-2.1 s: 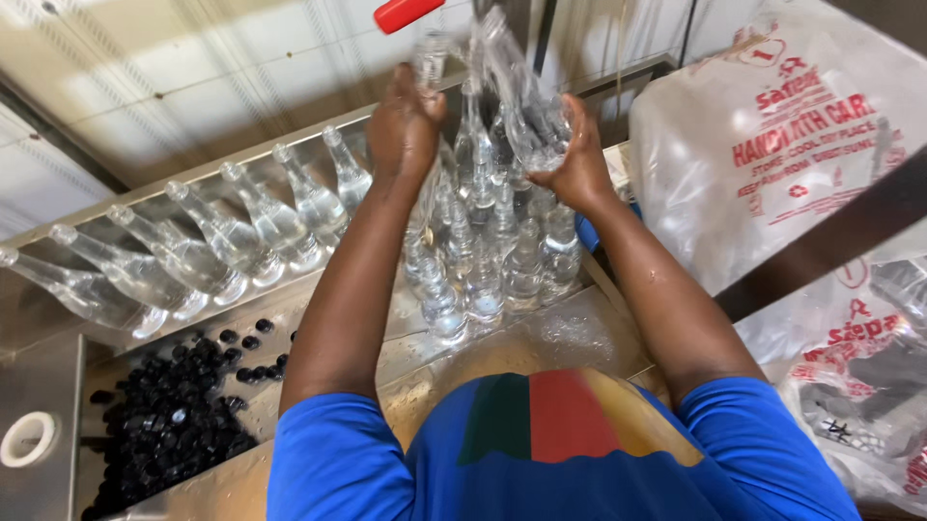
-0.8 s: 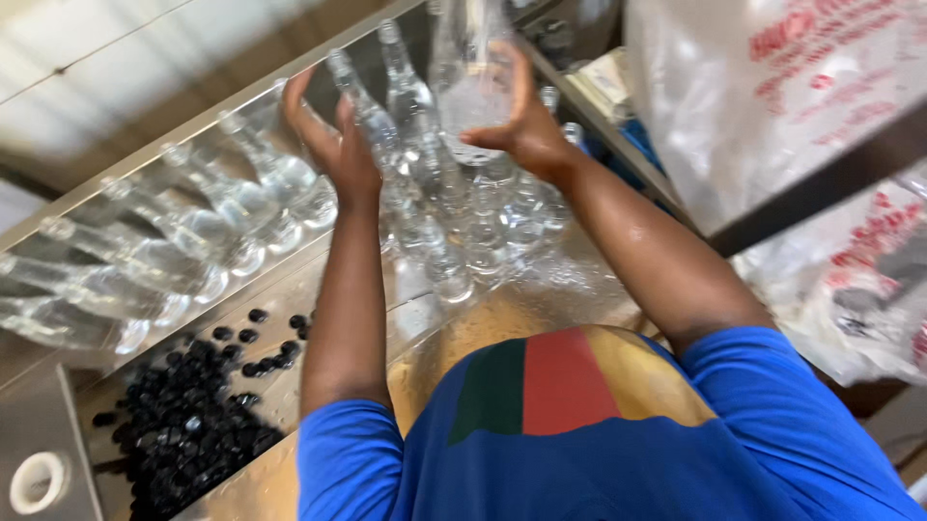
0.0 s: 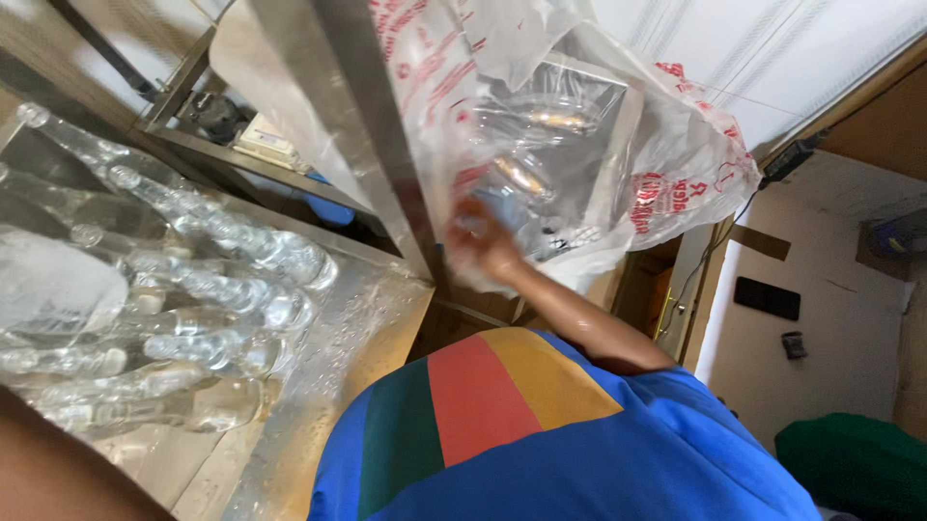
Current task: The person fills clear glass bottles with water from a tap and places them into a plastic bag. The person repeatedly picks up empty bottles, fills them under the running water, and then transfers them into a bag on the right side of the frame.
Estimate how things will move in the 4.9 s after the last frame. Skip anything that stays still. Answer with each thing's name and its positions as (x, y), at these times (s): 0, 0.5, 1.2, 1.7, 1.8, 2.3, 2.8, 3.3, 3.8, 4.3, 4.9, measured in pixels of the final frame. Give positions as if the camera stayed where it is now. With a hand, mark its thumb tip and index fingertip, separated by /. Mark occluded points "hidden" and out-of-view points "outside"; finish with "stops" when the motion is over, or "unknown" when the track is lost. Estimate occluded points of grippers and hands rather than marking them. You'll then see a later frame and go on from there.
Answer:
clear bottle: (33, 248) (24, 274) outside outside outside outside outside outside outside outside outside
clear bottle: hidden (514, 126) (382, 228) (116, 269) (105, 263) (37, 212) (49, 177) (23, 169) (16, 147) (27, 144) (21, 159)
right hand: (468, 221)/(464, 205) (488, 182)/(509, 124) (414, 299)/(372, 159) (170, 350)/(106, 203) (134, 352)/(93, 213) (74, 294)/(48, 155) (74, 265)/(78, 121) (58, 252)/(27, 118) (77, 223)/(39, 106) (107, 214)/(43, 103) (101, 224)/(33, 120)

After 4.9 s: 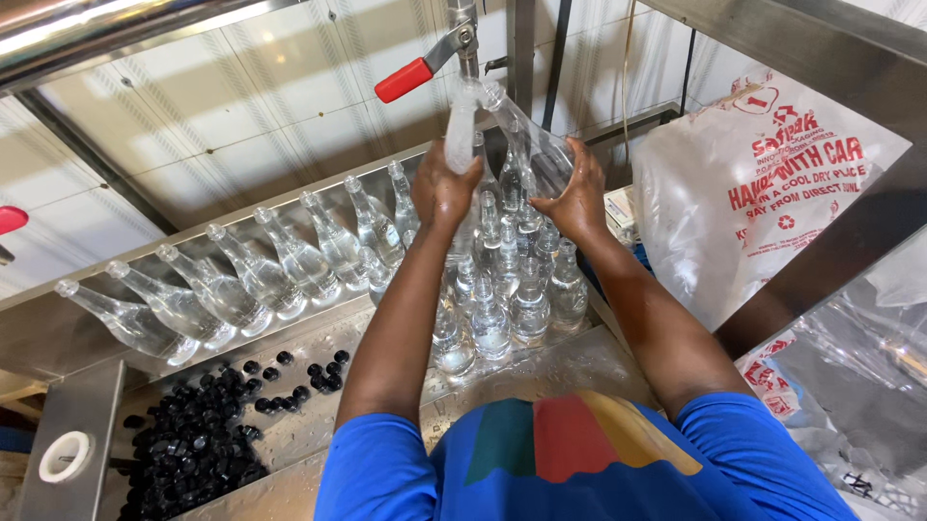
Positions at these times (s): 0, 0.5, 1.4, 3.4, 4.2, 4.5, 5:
clear bottle: (458, 181) (434, 177) (359, 256) hidden hidden hidden hidden
clear bottle: (539, 152) (521, 153) (485, 187) hidden (468, 189) (485, 190) (488, 188)
clear bottle: hidden hidden hidden (861, 332) (829, 312) (564, 181) (548, 170)
left hand: (484, 162)/(456, 153) (454, 165)/(428, 154) (380, 252)/(355, 251) unknown
right hand: (531, 205)/(567, 138) (515, 209)/(553, 140) (471, 217)/(505, 161) (863, 369)/(916, 313) (805, 391)/(882, 257) (546, 238)/(600, 158) (526, 210)/(572, 151)

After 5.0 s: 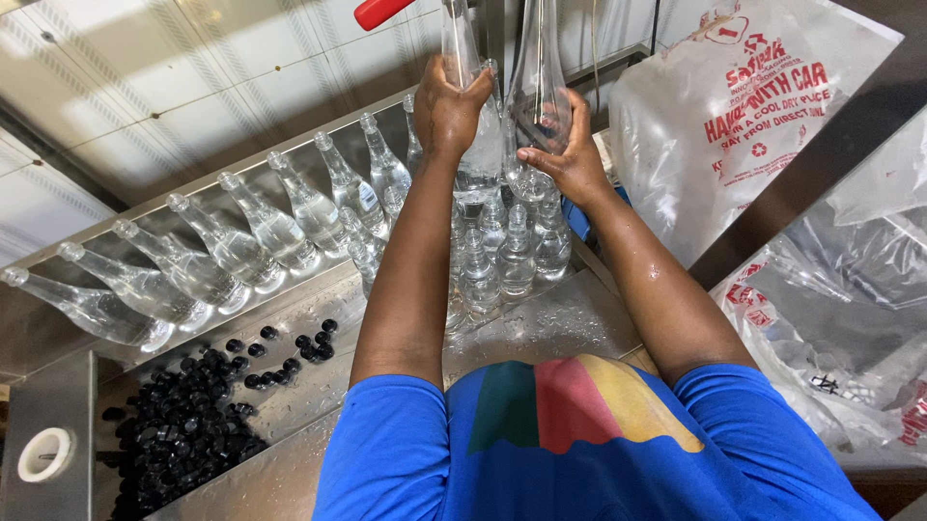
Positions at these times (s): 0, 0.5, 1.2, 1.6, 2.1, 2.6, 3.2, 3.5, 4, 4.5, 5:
clear bottle: (475, 133) (471, 129) (469, 125) (467, 127) (468, 126) (466, 125) (470, 125) (449, 136) (411, 129) (431, 121) (363, 181)
clear bottle: (537, 109) (533, 108) (531, 104) (533, 109) (533, 108) (532, 108) (539, 93) (525, 95) (498, 96) (528, 98) (477, 114)
left hand: (490, 69)/(458, 75) (485, 67)/(453, 70) (484, 61)/(450, 62) (483, 62)/(431, 52) (485, 62)/(434, 49) (484, 62)/(443, 55) (489, 66)/(460, 69) (475, 101)/(445, 96) (432, 119)/(406, 111) (454, 110)/(425, 95) (382, 177)/(348, 164)
right hand: (518, 151)/(559, 87) (514, 155)/(554, 84) (512, 149)/(552, 81) (519, 142)/(552, 83) (519, 145)/(548, 85) (517, 148)/(547, 84) (521, 159)/(562, 80) (522, 160)/(553, 82) (494, 160)/(524, 81) (524, 166)/(556, 84) (470, 155)/(499, 87)

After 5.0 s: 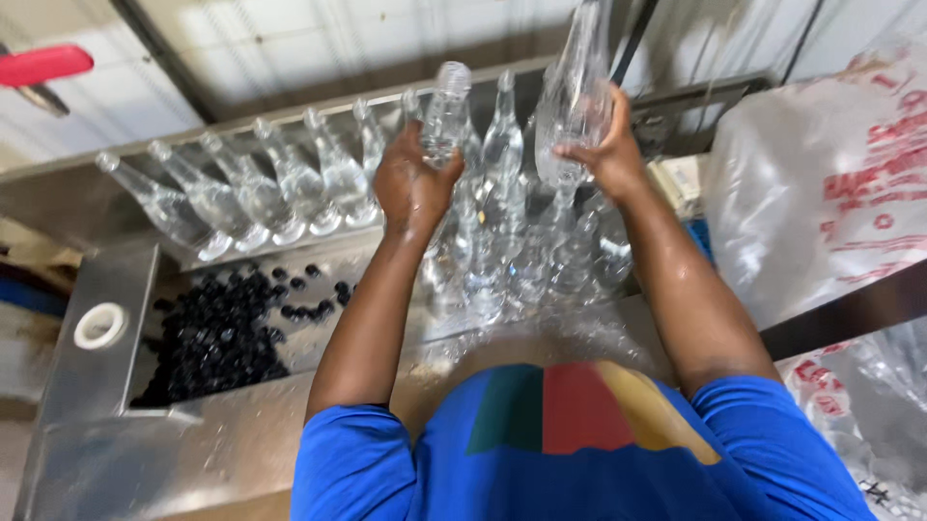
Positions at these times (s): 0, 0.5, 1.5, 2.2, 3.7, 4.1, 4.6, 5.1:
clear bottle: (440, 152) (431, 267) hidden hidden hidden hidden hidden hidden
clear bottle: (574, 109) (576, 136) (565, 122) (532, 135) (576, 104) (575, 101) (569, 104) (568, 105)
clear bottle: hidden hidden hidden (897, 362) (701, 179) (672, 164) (644, 156) (656, 128)
left hand: (460, 152)/(430, 130) (443, 277)/(406, 266) (605, 35)/(594, 34) (579, 53)/(572, 72) (609, 37)/(590, 39) (603, 36)/(584, 39) (597, 34)/(581, 37) (596, 33)/(579, 35)
right hand: (553, 150)/(605, 85) (556, 155)/(597, 100) (561, 174)/(597, 110) (840, 390)/(853, 382) (850, 181)/(896, 122) (643, 206)/(726, 116) (671, 205)/(658, 111) (681, 165)/(687, 90)

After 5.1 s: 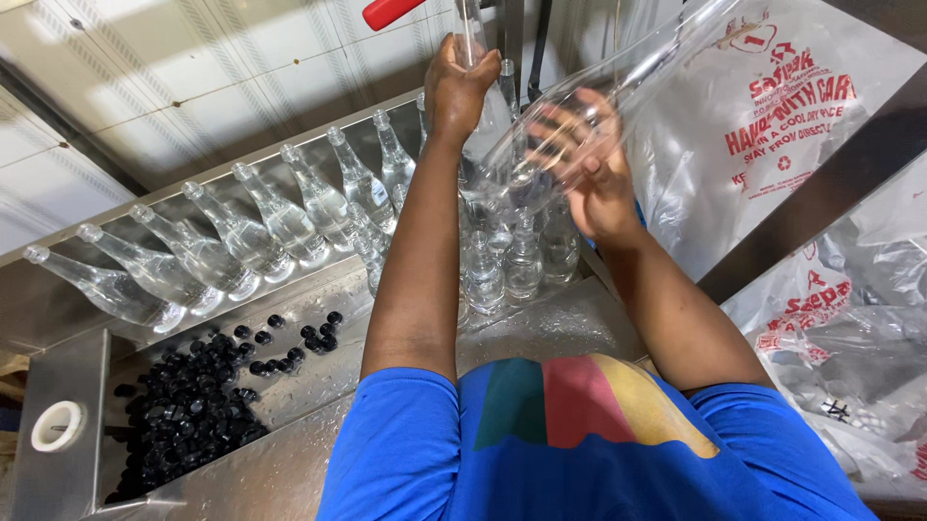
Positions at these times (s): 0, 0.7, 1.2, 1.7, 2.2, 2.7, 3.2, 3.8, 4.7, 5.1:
clear bottle: (485, 123) (481, 128) (481, 131) (472, 124) (429, 122) (435, 120) (431, 124) (252, 253) (323, 254) (323, 254)
clear bottle: (565, 130) (573, 116) (554, 87) (535, 84) (500, 85) (515, 92) (523, 94) (485, 147) (504, 167) (500, 162)
bunch of black bottle caps: (301, 349) (301, 349) (301, 349) (301, 349) (301, 349) (301, 349) (301, 349) (301, 349) (271, 350) (235, 353)
left hand: (493, 54)/(480, 59) (493, 52)/(479, 59) (506, 73)/(452, 39) (492, 83)/(464, 65) (455, 114)/(415, 76) (452, 111)/(431, 86) (443, 119)/(424, 103) (283, 238)/(243, 227) (350, 316)/(326, 296) (257, 369)/(253, 344)
right hand: (588, 160)/(582, 92) (548, 151)/(599, 89) (531, 143)/(592, 68) (528, 139)/(570, 62) (497, 142)/(532, 68) (510, 145)/(545, 69) (513, 143)/(554, 70) (461, 147)/(497, 92) (489, 151)/(508, 121) (479, 145)/(511, 128)

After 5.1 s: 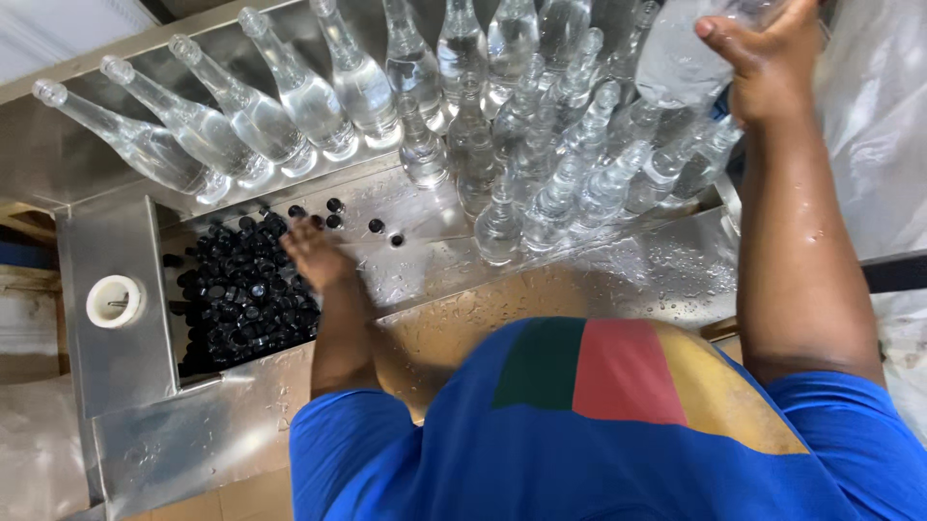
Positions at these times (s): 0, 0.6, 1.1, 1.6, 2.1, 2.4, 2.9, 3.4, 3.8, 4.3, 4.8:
clear bottle: (695, 43) (692, 14) outside (649, 1) outside outside outside outside outside outside outside
right hand: (693, 13)/outside (664, 16)/outside outside outside outside outside outside (764, 34)/outside (747, 36)/outside (742, 38)/outside (733, 37)/outside

